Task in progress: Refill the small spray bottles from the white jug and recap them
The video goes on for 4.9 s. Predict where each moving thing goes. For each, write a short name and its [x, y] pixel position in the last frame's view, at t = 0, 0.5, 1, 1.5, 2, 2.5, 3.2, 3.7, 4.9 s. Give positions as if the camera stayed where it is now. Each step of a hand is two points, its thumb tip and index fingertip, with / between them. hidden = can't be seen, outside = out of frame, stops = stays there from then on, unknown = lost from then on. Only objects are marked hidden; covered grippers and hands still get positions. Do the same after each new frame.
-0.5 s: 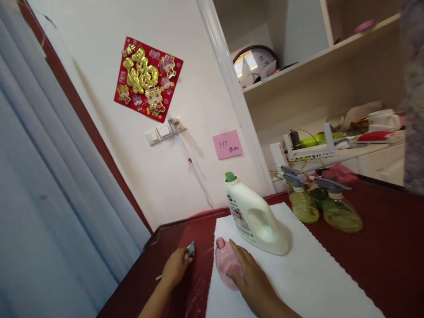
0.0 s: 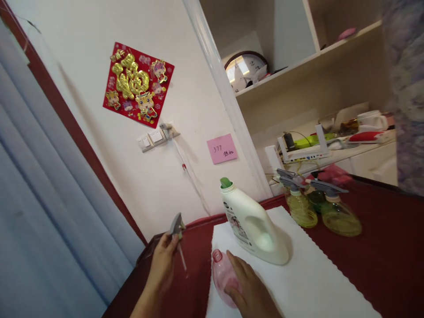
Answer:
grey trigger spray head with tube: [178, 227] [192, 215] [203, 229] [214, 243] [216, 251] [215, 255] stops
pink translucent spray bottle: [224, 276] [223, 275] [225, 278] [228, 279] [228, 279] [229, 278] [230, 279] [227, 286] [223, 293]
left hand: [179, 233]/[179, 231] [192, 221]/[191, 216] unknown
right hand: [231, 289]/[226, 254] [232, 287]/[225, 254] [230, 288]/[226, 254] [230, 279]/[230, 248] [221, 245]/[209, 248] [217, 250]/[219, 256] [216, 253]/[212, 245] [215, 251]/[216, 251] [216, 251]/[214, 250]

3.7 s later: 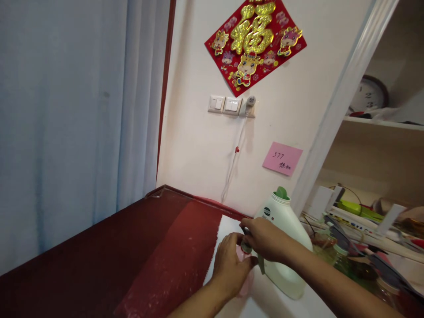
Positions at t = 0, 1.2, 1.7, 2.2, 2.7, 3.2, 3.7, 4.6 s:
left hand: [251, 261]/[247, 244] [251, 251]/[246, 242] [254, 251]/[247, 238] [254, 253]/[251, 245] [249, 250]/[247, 244] [251, 250]/[246, 240] [254, 254]/[251, 240] [251, 251]/[246, 241]

